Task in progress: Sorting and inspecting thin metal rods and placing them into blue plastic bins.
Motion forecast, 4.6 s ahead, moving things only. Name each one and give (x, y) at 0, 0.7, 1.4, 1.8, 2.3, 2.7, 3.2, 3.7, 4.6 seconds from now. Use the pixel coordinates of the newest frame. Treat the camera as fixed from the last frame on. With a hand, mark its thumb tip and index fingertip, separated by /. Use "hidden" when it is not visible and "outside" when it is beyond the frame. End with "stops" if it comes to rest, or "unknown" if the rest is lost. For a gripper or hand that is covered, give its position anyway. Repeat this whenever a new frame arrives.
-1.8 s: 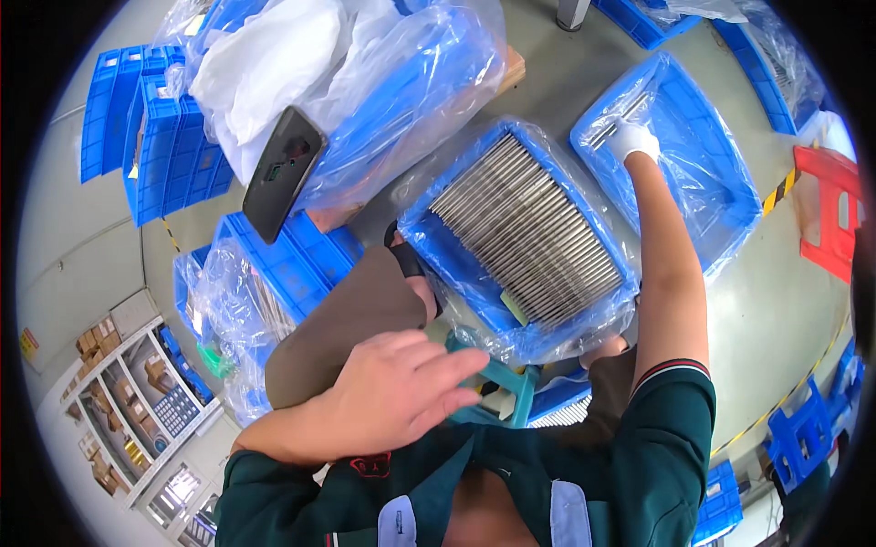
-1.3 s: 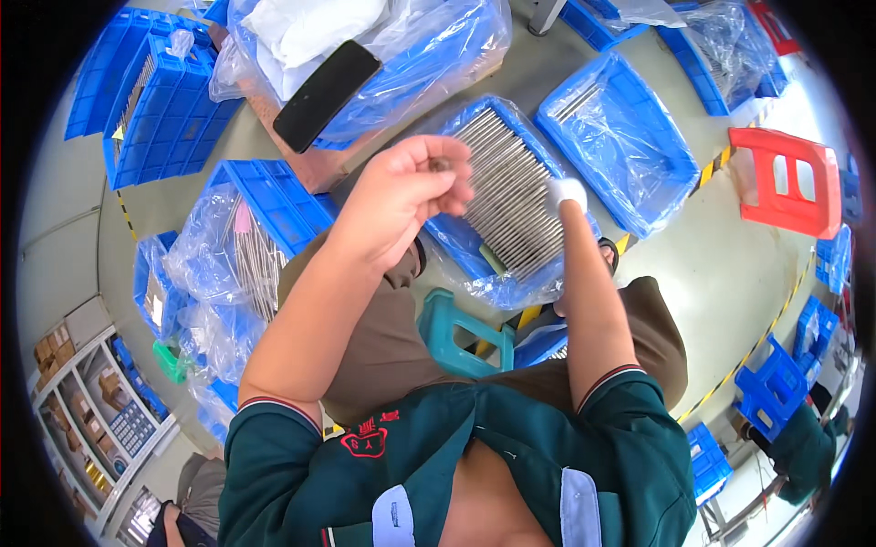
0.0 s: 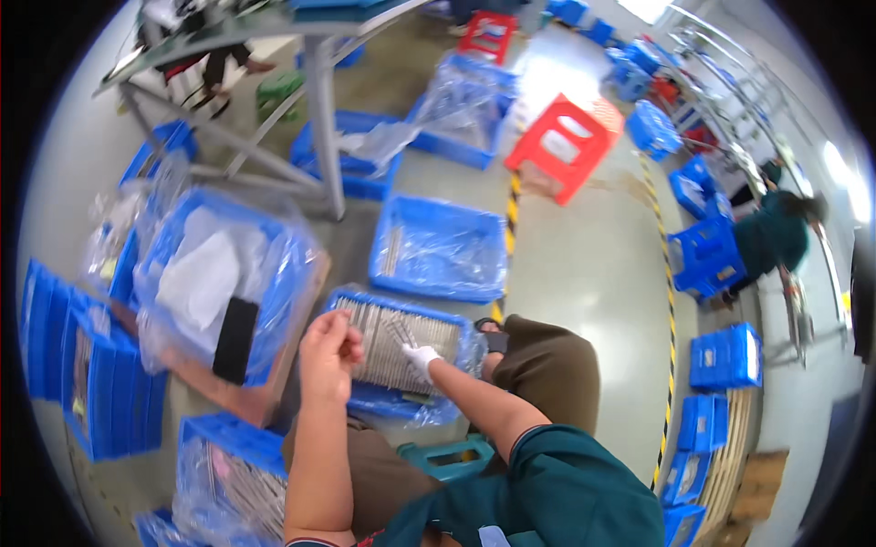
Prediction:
bunch of thin metal rods: (407, 339) (455, 278) (440, 287) (442, 276) (444, 269) (483, 252) (554, 228) (457, 272) (444, 282)
left hand: (338, 316)/(347, 315) (350, 271)/(356, 266) (360, 271)/(369, 263) (404, 278)/(411, 271) (416, 281)/(427, 281) (452, 308)/(466, 317) (472, 351)/(473, 364) (476, 332)/(481, 333) (422, 277)/(436, 274)
right hand: (398, 343)/(404, 360) (457, 316)/(455, 316) (448, 316)/(450, 319) (445, 304)/(448, 309) (440, 297)/(440, 301) (469, 259)/(459, 265) (547, 204)/(544, 223) (446, 285)/(456, 286) (449, 294)/(446, 293)

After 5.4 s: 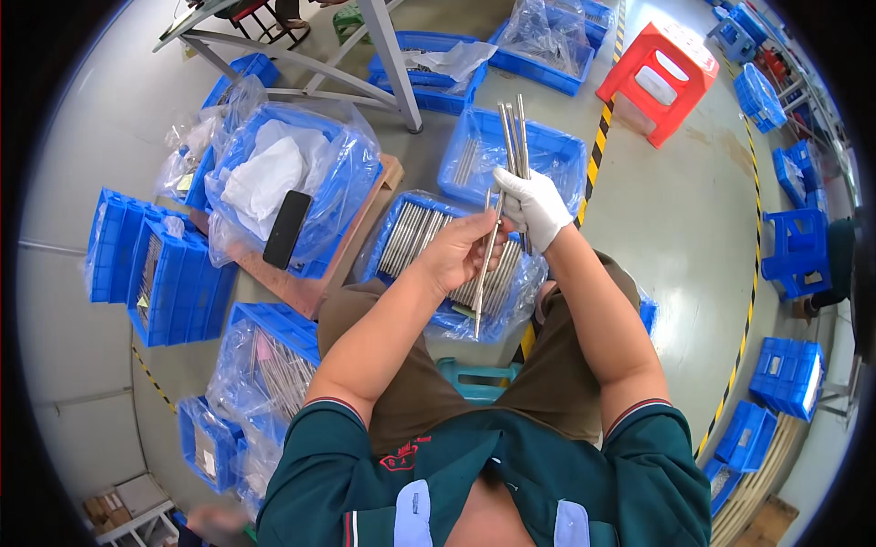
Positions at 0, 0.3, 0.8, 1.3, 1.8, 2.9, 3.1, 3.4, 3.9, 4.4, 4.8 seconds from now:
bunch of thin metal rods: (508, 191) (523, 207) (488, 218) (493, 210) (461, 202) (480, 211) (488, 222) (505, 237) (479, 233) (441, 208) (460, 214)
left hand: (492, 211)/(505, 230) (509, 232)/(516, 253) (480, 213)/(497, 230) (485, 225)/(501, 237) (440, 183)/(452, 190) (474, 200)/(483, 211) (484, 210)/(497, 229) (503, 237)/(510, 255) (472, 210)/(492, 225) (419, 175)/(430, 179) (451, 184)/(466, 184)
right hand: (498, 171)/(500, 186) (526, 151)/(531, 168) (479, 201)/(485, 210) (487, 183)/(494, 194) (490, 196)/(490, 210) (490, 179)/(492, 190) (485, 177)/(488, 192) (524, 147)/(522, 165) (482, 186)/(489, 204) (486, 203)/(483, 216) (480, 202)/(473, 195)

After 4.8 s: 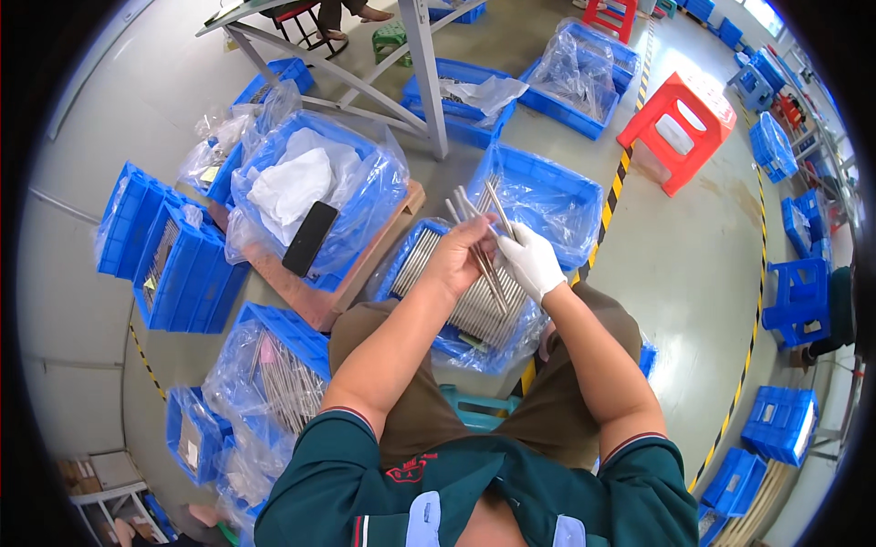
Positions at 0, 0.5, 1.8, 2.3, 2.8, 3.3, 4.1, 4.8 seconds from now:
bunch of thin metal rods: (483, 246) (487, 246) (515, 288) (493, 281) (454, 250) (458, 244) (474, 257) (475, 259)
left hand: (478, 216)/(492, 218) (499, 229)/(507, 237) (520, 274)/(522, 295) (496, 244)/(510, 265) (448, 206)/(461, 214) (438, 199)/(457, 200) (472, 217)/(484, 224) (478, 221)/(493, 233)
right hand: (504, 237)/(497, 230) (507, 237)/(496, 234) (556, 183)/(552, 200) (516, 208)/(512, 230) (508, 238)/(499, 227) (495, 254)/(491, 228) (489, 231)/(481, 222) (491, 235)/(487, 250)

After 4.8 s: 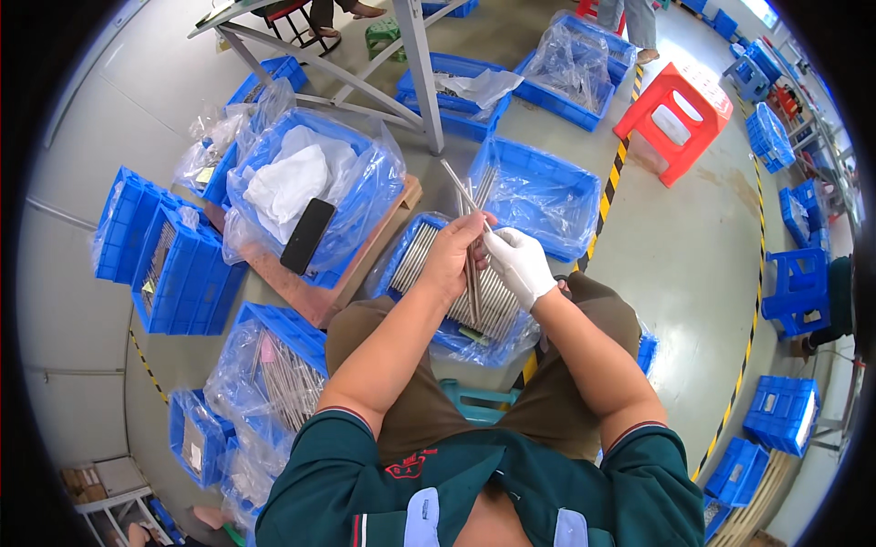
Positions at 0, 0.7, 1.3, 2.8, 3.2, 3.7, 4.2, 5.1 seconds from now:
bunch of thin metal rods: (474, 253) (494, 275) (481, 286) (485, 203) (490, 203) (487, 192) stops
small metal ring gauge: hidden hidden hidden (429, 257) (429, 253) (395, 224) (405, 211) (401, 217)
left hand: (475, 214)/(491, 226) (514, 259)/(516, 273) (490, 250)/(501, 266) (427, 260)/(442, 257) (430, 249)/(442, 258) (383, 217)/(405, 226) (396, 206)/(415, 215) (390, 211)/(410, 220)
right hand: (489, 228)/(485, 243) (523, 182)/(521, 202) (486, 233)/(478, 258) (490, 199)/(493, 202) (483, 211)/(487, 215) (481, 214)/(485, 216) (505, 306)/(515, 311) (513, 306)/(524, 306)

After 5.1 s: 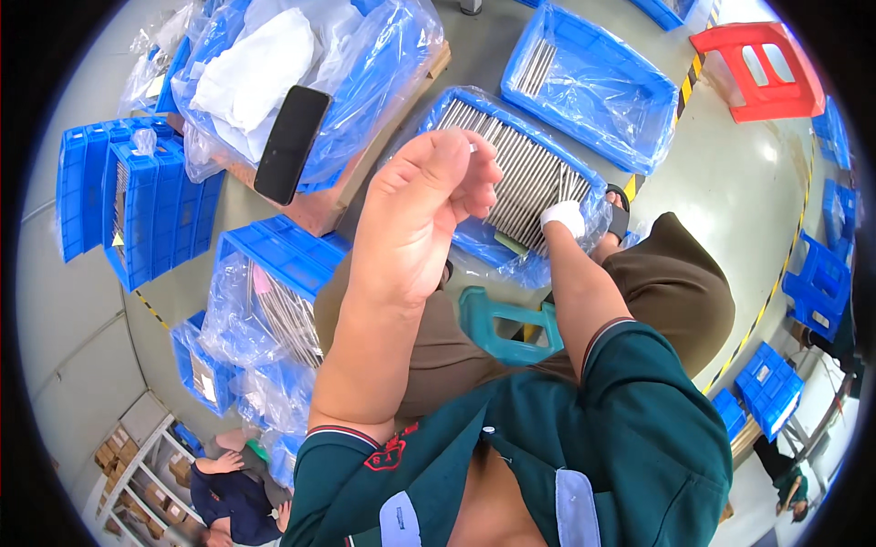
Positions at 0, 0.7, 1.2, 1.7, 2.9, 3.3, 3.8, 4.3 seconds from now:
bunch of thin metal rods: (565, 194) (580, 177) (609, 177) (633, 152) (667, 192) (616, 149) (582, 171) (590, 152)
small metal ring gauge: (471, 148) hidden hidden hidden (607, 220) hidden hidden hidden
left hand: (451, 137)/(486, 153) (496, 111)/(513, 129) (516, 104)/(544, 109) (589, 160)/(610, 163) (607, 206)/(615, 225) (595, 189)/(589, 199) (512, 102)/(539, 108) (573, 150)/(591, 151)
right hand: (557, 212)/(568, 212) (572, 169)/(564, 172) (601, 209)/(601, 227) (615, 190)/(600, 181) (719, 139)/(696, 153) (609, 158)/(601, 170) (585, 189)/(570, 180) (593, 174)/(578, 153)

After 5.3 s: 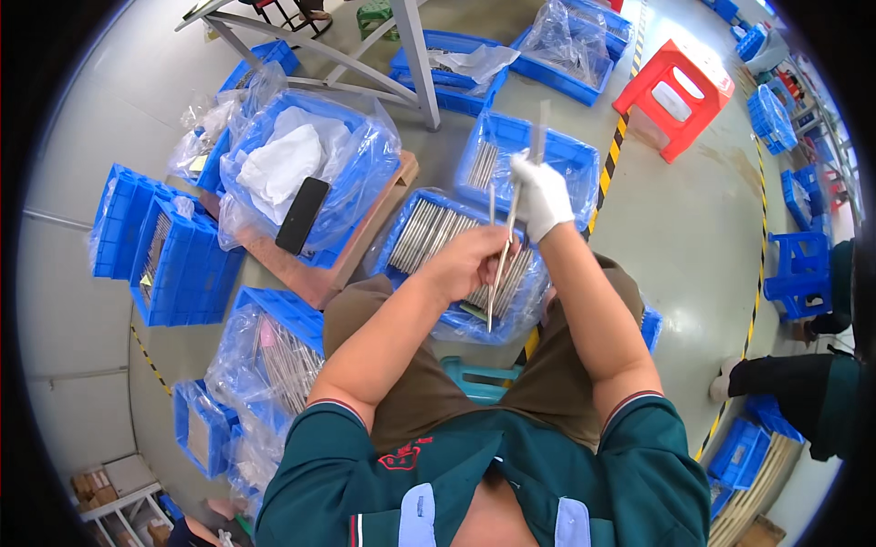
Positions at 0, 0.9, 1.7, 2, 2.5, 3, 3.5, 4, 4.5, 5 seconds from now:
bunch of thin metal rods: (515, 212) (465, 210) (468, 203) (470, 206) (492, 230) (496, 233) (452, 226) (446, 214) (465, 232) (491, 251)
left hand: (506, 232)/(511, 251) (459, 199)/(469, 211) (463, 187)/(482, 189) (473, 197)/(488, 202) (497, 216)/(505, 235) (484, 228)/(497, 245) (456, 201)/(468, 215) (428, 179)/(450, 183) (477, 203)/(490, 211) (502, 228)/(510, 246)
right hand: (517, 155)/(516, 172) (491, 194)/(496, 211) (486, 206)/(479, 178) (486, 205)/(477, 187) (497, 176)/(498, 193) (564, 137)/(561, 158) (490, 187)/(490, 198) (486, 225)/(474, 204) (483, 214)/(478, 187) (496, 172)/(499, 187)

